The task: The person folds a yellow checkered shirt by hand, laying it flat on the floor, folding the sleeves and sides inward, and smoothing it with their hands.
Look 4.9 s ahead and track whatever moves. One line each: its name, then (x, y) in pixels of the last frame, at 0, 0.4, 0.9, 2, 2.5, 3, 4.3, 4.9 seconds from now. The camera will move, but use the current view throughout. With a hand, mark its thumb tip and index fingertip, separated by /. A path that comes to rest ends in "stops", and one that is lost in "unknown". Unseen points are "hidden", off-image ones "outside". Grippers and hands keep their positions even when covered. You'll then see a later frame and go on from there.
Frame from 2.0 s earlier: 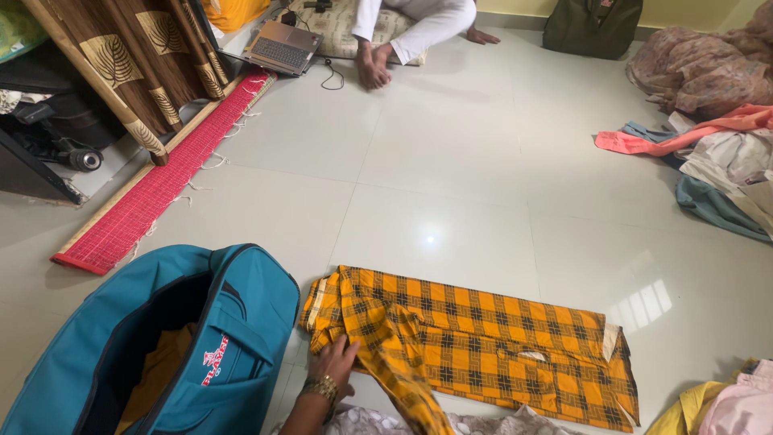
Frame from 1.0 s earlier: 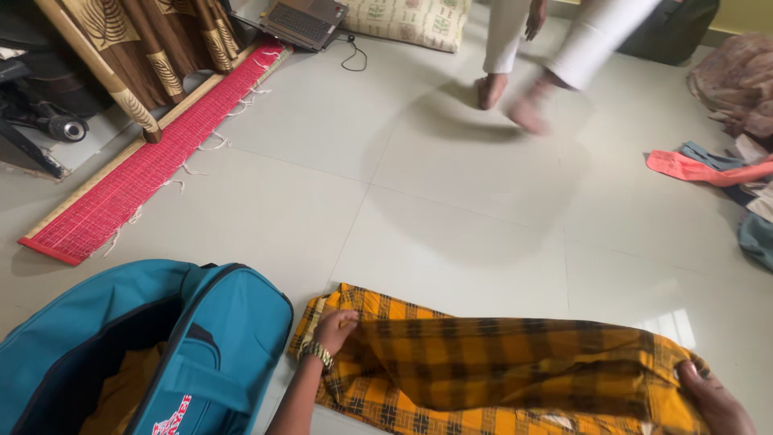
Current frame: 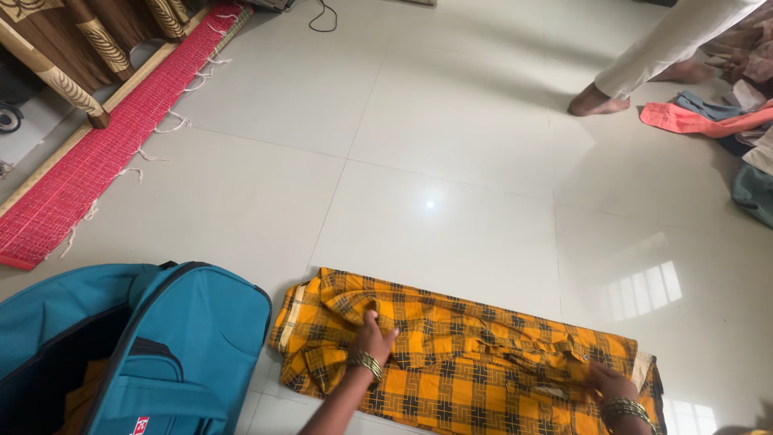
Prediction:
yellow checkered shirt: (465, 360) (472, 363) (463, 364) (450, 348) (445, 344) (465, 368) (476, 373) (478, 373)
left hand: (391, 330)/(374, 321) (382, 339)/(379, 328) (360, 293)/(354, 297) (378, 277)/(358, 274) (393, 352)/(402, 343) (460, 372)/(463, 353) (469, 352)/(453, 324) (395, 315)/(369, 295)
right hand: (592, 366)/(589, 359) (616, 363)/(613, 357) (608, 371)/(606, 365) (597, 361)/(597, 354) (594, 363)/(594, 357) (519, 357)/(530, 332) (521, 357)/(535, 334) (523, 359)/(536, 336)

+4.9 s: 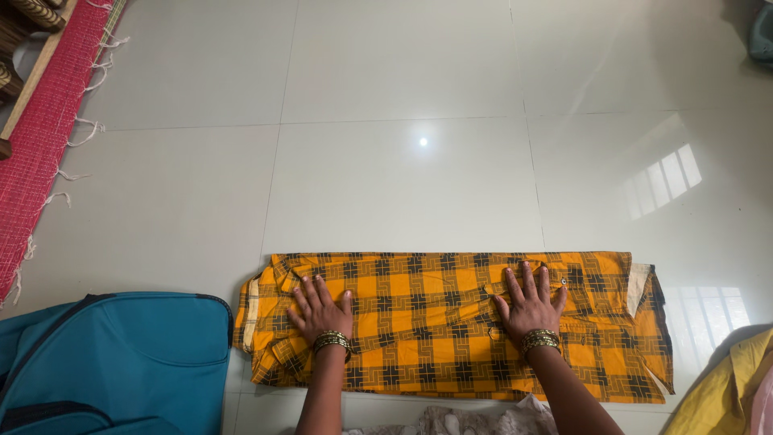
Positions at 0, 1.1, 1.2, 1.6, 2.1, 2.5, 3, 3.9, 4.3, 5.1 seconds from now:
yellow checkered shirt: (449, 324) (431, 317) (432, 317) (432, 314) (427, 307) (428, 310) (429, 307) (426, 305) stops
left hand: (350, 287)/(319, 272) (469, 287)/(459, 275) (504, 293)/(496, 265) (440, 281)/(420, 255) (370, 313)/(353, 286) (368, 313)/(352, 286) (364, 306)/(356, 281) (365, 304)/(356, 279) (363, 300)/(356, 277) (384, 286)/(377, 290)
right hand: (496, 296)/(508, 268) (495, 291)/(506, 265) (502, 294)/(507, 265) (495, 289)/(504, 263) (490, 286)/(507, 258) (429, 278)/(448, 254) (472, 277)/(484, 253) (453, 315)/(467, 291) (492, 294)/(518, 275) (470, 294)/(468, 283)

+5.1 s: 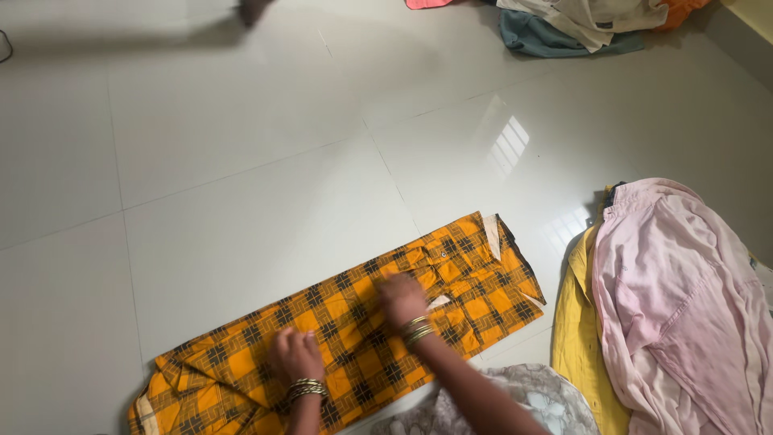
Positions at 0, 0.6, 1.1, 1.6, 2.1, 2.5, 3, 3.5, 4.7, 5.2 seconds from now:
yellow checkered shirt: (343, 337) (343, 336) (346, 342) (374, 380) (374, 380) (374, 380) (374, 380) (365, 376) (370, 352) (355, 355)
left hand: (306, 333)/(302, 340) (304, 344)/(266, 333) (325, 361)/(311, 338) (315, 424)/(285, 402) outside/(333, 423) outside/(325, 431) outside/(300, 434) outside/(320, 424) (351, 376)/(325, 349) (259, 383)/(220, 381)
right hand: (387, 305)/(383, 295) (389, 281)/(398, 253) (375, 322)/(387, 293) (432, 345)/(440, 313) (442, 418)/(423, 387) (435, 431)/(418, 394) (396, 420)/(387, 386) (419, 398)/(407, 374) (404, 393)/(411, 317) (407, 399)/(407, 315)

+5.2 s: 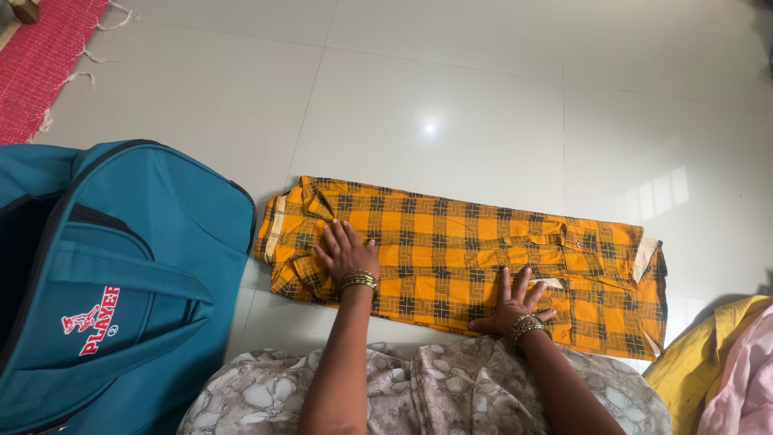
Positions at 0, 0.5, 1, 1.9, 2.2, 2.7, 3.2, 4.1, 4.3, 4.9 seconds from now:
yellow checkered shirt: (459, 262) (458, 259) (452, 260) (444, 261) (445, 259) (449, 267) (468, 274) (470, 280) (468, 278) (450, 273)
left hand: (374, 238)/(347, 220) (439, 240)/(428, 218) (357, 210)/(335, 190) (428, 218)/(412, 194) (454, 253)/(441, 222) (379, 237)/(348, 214) (319, 261)/(307, 251) (283, 297)/(269, 294) (289, 300)/(275, 284) (276, 286)/(258, 285)

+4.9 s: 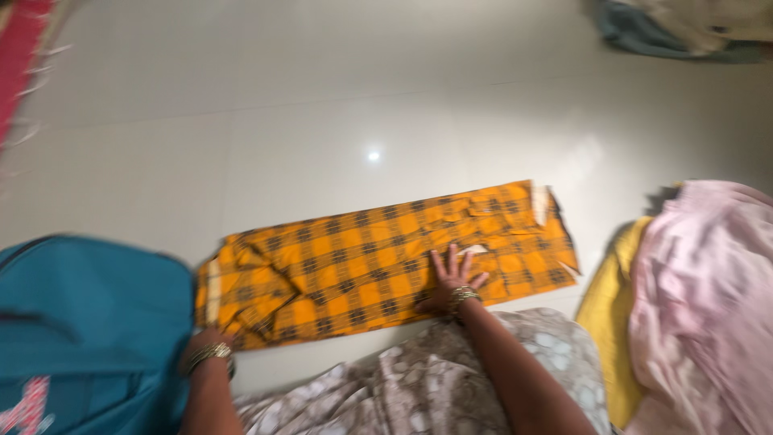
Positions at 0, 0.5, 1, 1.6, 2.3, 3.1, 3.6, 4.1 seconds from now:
yellow checkered shirt: (389, 266) (373, 256) (388, 249) (397, 242) (394, 242) (391, 238) (391, 240) (384, 243)
left hand: (237, 332)/(219, 338) (348, 269)/(330, 250) (371, 282)/(361, 254) stops
right hand: (417, 313)/(437, 251) (387, 274)/(398, 249) (385, 242)/(398, 219) (496, 199)/(509, 184) (456, 249)/(455, 222) (539, 215)/(555, 227) (510, 214)/(520, 226) (504, 222)/(510, 229)

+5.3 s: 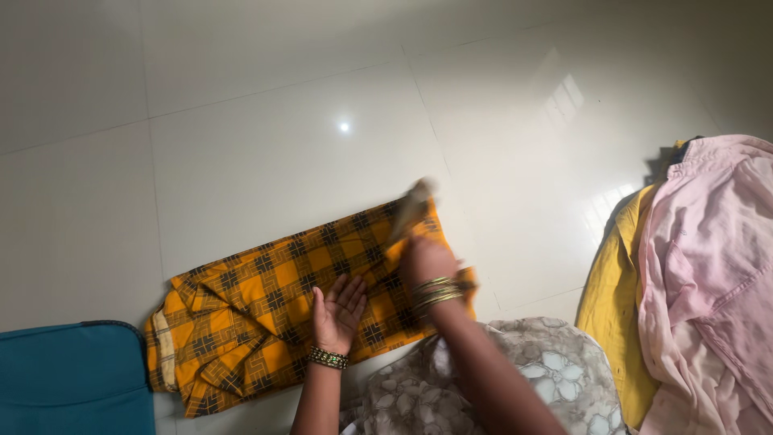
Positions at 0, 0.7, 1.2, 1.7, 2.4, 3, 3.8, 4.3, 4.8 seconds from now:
left hand: (316, 287)/(346, 274) (355, 284)/(342, 271) (349, 287)/(305, 273) (398, 333)/(379, 290) (358, 322)/(332, 296) (378, 321)/(354, 289) (389, 340)/(353, 306) stops
right hand: (409, 245)/(413, 249) (457, 301)/(464, 287) (444, 289)/(458, 285) (449, 299)/(457, 291) (388, 307)/(416, 275) (392, 304)/(398, 273) (345, 276)/(346, 249) (335, 233)/(340, 210) (327, 246)/(317, 243)

